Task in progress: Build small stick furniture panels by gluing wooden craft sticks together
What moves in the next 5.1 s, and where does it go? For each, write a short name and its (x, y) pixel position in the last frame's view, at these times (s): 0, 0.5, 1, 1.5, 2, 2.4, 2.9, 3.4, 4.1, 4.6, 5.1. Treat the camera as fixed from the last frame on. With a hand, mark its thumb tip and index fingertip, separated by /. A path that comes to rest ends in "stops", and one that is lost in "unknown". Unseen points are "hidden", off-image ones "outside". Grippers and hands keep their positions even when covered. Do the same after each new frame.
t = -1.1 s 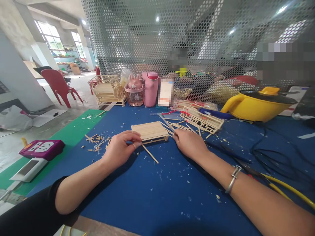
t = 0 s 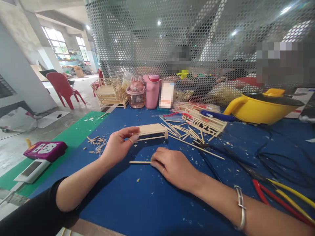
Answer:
thin wooden stick: (143, 163) (151, 139) (150, 138) (150, 138) (152, 137) (153, 137) (155, 138) (152, 136) (151, 134) stops
right hand: (153, 159)/(154, 164) (166, 142)/(162, 141) (165, 140)/(161, 139) (165, 140)/(160, 139) (166, 142)/(167, 134) (167, 136)/(168, 135) (170, 137)/(170, 136) (169, 137)/(168, 136) stops

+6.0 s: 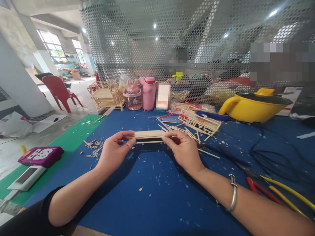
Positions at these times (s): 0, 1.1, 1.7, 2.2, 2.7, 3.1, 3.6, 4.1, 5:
wooden stick bench panel: (149, 136) (145, 142) stops
thin wooden stick: (149, 137) (163, 136) (177, 154) (168, 153) (164, 153) (165, 154) (166, 156) (170, 156) (165, 150)
dark blue-handled scissors: (215, 150) (215, 150) (215, 150) (215, 150) (215, 150) (209, 159) (207, 156) (212, 139) (207, 162)
left hand: (135, 139)/(134, 134) (159, 140)/(162, 139) (172, 158)/(178, 154) (174, 152)/(174, 153) (171, 153)/(171, 154) (170, 154)/(171, 156) (171, 155)/(172, 157) (174, 159)/(173, 171) (167, 151)/(172, 158)
right hand: (163, 137)/(165, 138) (165, 140)/(170, 137) (177, 163)/(171, 143) (200, 163)/(207, 168) (247, 184)/(261, 187) (208, 156)/(217, 166) (204, 165)/(213, 168) (237, 153)/(243, 162) (223, 200)/(198, 149)

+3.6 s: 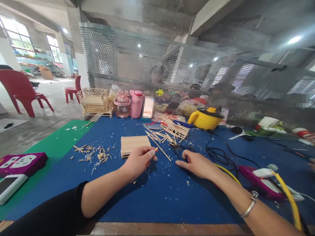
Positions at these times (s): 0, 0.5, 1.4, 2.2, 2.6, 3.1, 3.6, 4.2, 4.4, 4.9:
thin wooden stick: (155, 151) (158, 149) (155, 145) (159, 152) (160, 153) (161, 154) (169, 164) (158, 149) stops
dark blue-handled scissors: (181, 152) (183, 138) (181, 153) (172, 159) (172, 159) (174, 160) (176, 164) (173, 161) (173, 160) (171, 158)
left hand: (159, 149)/(159, 152) (162, 150)/(161, 160) (157, 145)/(159, 151) (161, 152)/(160, 162) (162, 152)/(161, 165) (162, 154)/(163, 164) (167, 165)/(173, 168) (159, 150)/(162, 155) stops
right hand: (179, 158)/(185, 160) (195, 144)/(199, 150) (190, 174)/(175, 144) (190, 178)/(171, 150) (189, 180)/(172, 151) (190, 181)/(173, 151) (181, 174)/(170, 152) (186, 183)/(169, 153) (188, 179)/(171, 151) (188, 177)/(172, 149)

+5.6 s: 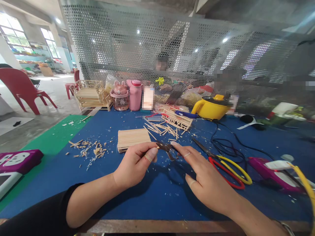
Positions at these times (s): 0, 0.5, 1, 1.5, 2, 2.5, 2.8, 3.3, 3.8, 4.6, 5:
dark blue-handled scissors: (171, 152) (172, 153) (181, 148) (170, 153) (171, 153) (172, 158) (174, 158) (180, 149) (173, 158) stops
left hand: (157, 149)/(157, 160) (158, 150)/(158, 161) (157, 149)/(161, 152) (156, 149)/(159, 157) (157, 150)/(160, 158) (157, 149)/(158, 158) (157, 148)/(161, 156) (156, 148)/(158, 158) (156, 146)/(159, 151) (157, 148)/(159, 152) (157, 149)/(159, 153)
right hand: (190, 172)/(172, 144) (190, 173)/(172, 144) (187, 164)/(175, 138) (189, 172)/(172, 141) (189, 172)/(171, 143) (182, 166)/(168, 146) (179, 165)/(167, 149) (183, 173)/(171, 163) (186, 181)/(166, 148) (186, 177)/(165, 147) (176, 177)/(170, 176)

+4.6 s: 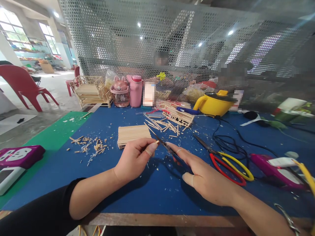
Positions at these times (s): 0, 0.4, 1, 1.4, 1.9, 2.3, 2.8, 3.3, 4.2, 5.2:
wooden stick bench panel: (134, 134) (134, 134) (134, 134) (134, 134) (136, 133) (150, 135) (148, 136) (149, 137) (155, 137) (157, 136)
thin wooden stick: (157, 142) (158, 143) (156, 142) (150, 141) (147, 133) (151, 128) (148, 130) (149, 131) (157, 132) (159, 132)
dark blue-handled scissors: (174, 155) (174, 156) (176, 139) (179, 134) stops
left hand: (157, 144)/(159, 149) (157, 145)/(160, 149) (155, 144)/(159, 141) (150, 142)/(149, 129) (124, 140)/(123, 132) (137, 127)/(136, 127) (136, 130)/(136, 130) (138, 133)/(137, 131) (148, 134)/(151, 138) (147, 137)/(150, 137)
right hand: (186, 173)/(166, 143) (176, 174)/(170, 172) (172, 137)/(178, 126) (155, 143)/(148, 142) (154, 138)/(153, 139) (169, 129)/(165, 129) (165, 132)/(161, 134) (166, 133)/(161, 135) (165, 134)/(161, 133) (169, 133)/(164, 133)

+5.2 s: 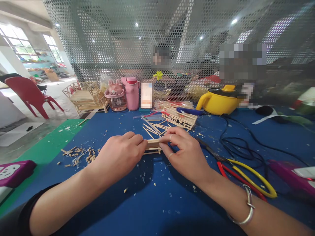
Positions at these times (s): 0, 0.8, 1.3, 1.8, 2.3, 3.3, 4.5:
wooden stick bench panel: (151, 146) (142, 154) (135, 159) (134, 162) (133, 162) stops
thin wooden stick: (153, 141) (140, 149) hidden hidden hidden hidden hidden
left hand: (139, 148)/(143, 147) (144, 153)/(143, 149) (141, 157)/(140, 156) (141, 158)/(137, 158) (133, 156)/(132, 157) (134, 157)/(129, 156) (102, 153)/(118, 152)
right hand: (165, 142)/(159, 143) (161, 153)/(157, 157) (160, 171)/(157, 152) (158, 171)/(153, 159) (157, 170)/(151, 161) (157, 170)/(155, 160) (156, 174)/(149, 165)

